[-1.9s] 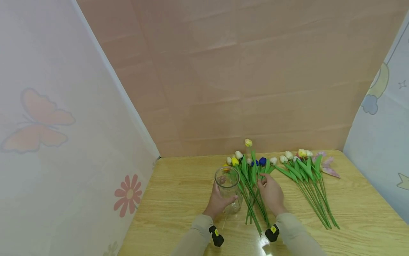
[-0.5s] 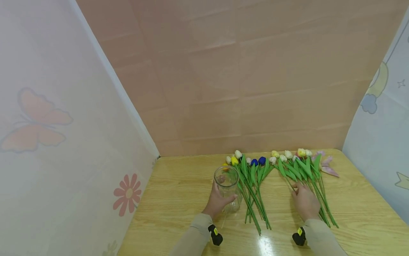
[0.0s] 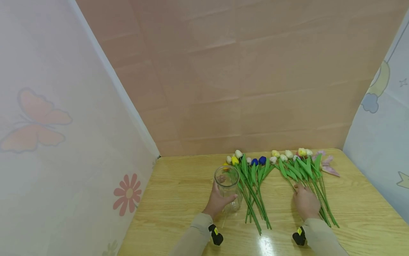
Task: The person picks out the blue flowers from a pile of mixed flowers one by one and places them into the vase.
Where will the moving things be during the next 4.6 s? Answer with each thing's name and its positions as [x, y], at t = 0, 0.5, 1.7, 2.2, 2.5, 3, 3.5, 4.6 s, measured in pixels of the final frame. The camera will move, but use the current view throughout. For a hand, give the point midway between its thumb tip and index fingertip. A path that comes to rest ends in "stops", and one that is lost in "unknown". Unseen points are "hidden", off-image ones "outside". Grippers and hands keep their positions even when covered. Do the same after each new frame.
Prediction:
bright yellow tulip: [246, 183] [246, 183] [246, 183] [246, 183] [246, 182] [249, 180] [273, 164] [295, 175]
right hand: [301, 193] [272, 188] [252, 202] [252, 198] [251, 198] [259, 188] [282, 177] [306, 190]

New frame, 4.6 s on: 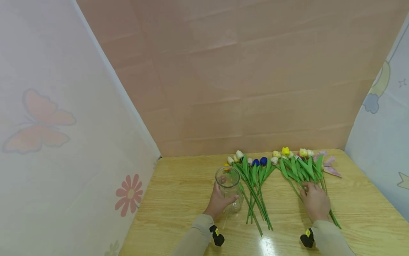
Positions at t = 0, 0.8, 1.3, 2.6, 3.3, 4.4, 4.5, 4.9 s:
orange-red tulip: [243, 193] [243, 193] [243, 193] [246, 182] [271, 166] [288, 175] stops
right hand: [308, 191] [274, 193] [254, 209] [254, 195] [279, 181] [296, 189] stops

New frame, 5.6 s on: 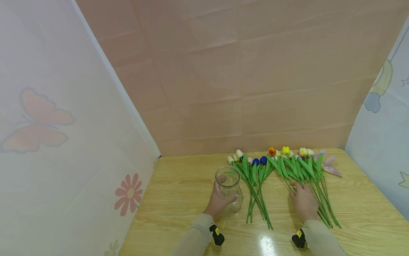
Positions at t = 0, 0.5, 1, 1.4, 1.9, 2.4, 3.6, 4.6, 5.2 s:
pale pink tulip: [258, 184] [258, 184] [258, 184] [258, 184] [258, 178] [271, 163] [306, 175] stops
right hand: [295, 190] [273, 187] [265, 197] [264, 196] [265, 186] [277, 174] [315, 185] [292, 181] [263, 198]

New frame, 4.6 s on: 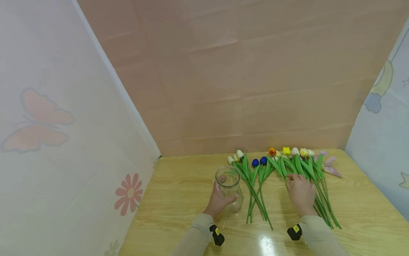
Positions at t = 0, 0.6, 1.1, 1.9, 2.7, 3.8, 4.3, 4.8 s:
white tulip: [249, 178] [249, 178] [249, 178] [251, 178] [274, 164] [292, 173] stops
right hand: [292, 181] [264, 198] [262, 202] [261, 192] [284, 178] [301, 187] [305, 192] [296, 190]

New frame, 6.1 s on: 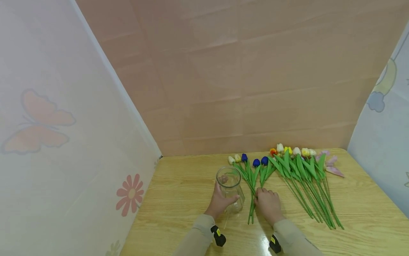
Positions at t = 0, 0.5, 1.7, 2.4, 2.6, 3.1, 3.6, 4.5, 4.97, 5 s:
white tulip: [247, 181] [247, 180] [249, 180] [285, 163] [295, 163] [300, 170] stops
right hand: [260, 201] [262, 200] [259, 188] [296, 177] [305, 177] [309, 182] [311, 194] [268, 195] [262, 200] [262, 200]

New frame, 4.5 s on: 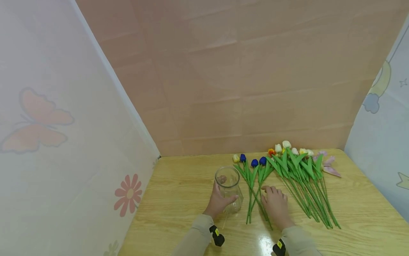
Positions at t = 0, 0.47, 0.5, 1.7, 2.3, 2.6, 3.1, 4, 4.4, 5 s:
pale yellow tulip: [248, 182] [248, 182] [248, 182] [272, 157] [305, 162] [307, 170] [309, 173] stops
right hand: [267, 194] [260, 200] [260, 200] [282, 175] [313, 177] [316, 183] [319, 192] [309, 187] [284, 188] [265, 198]

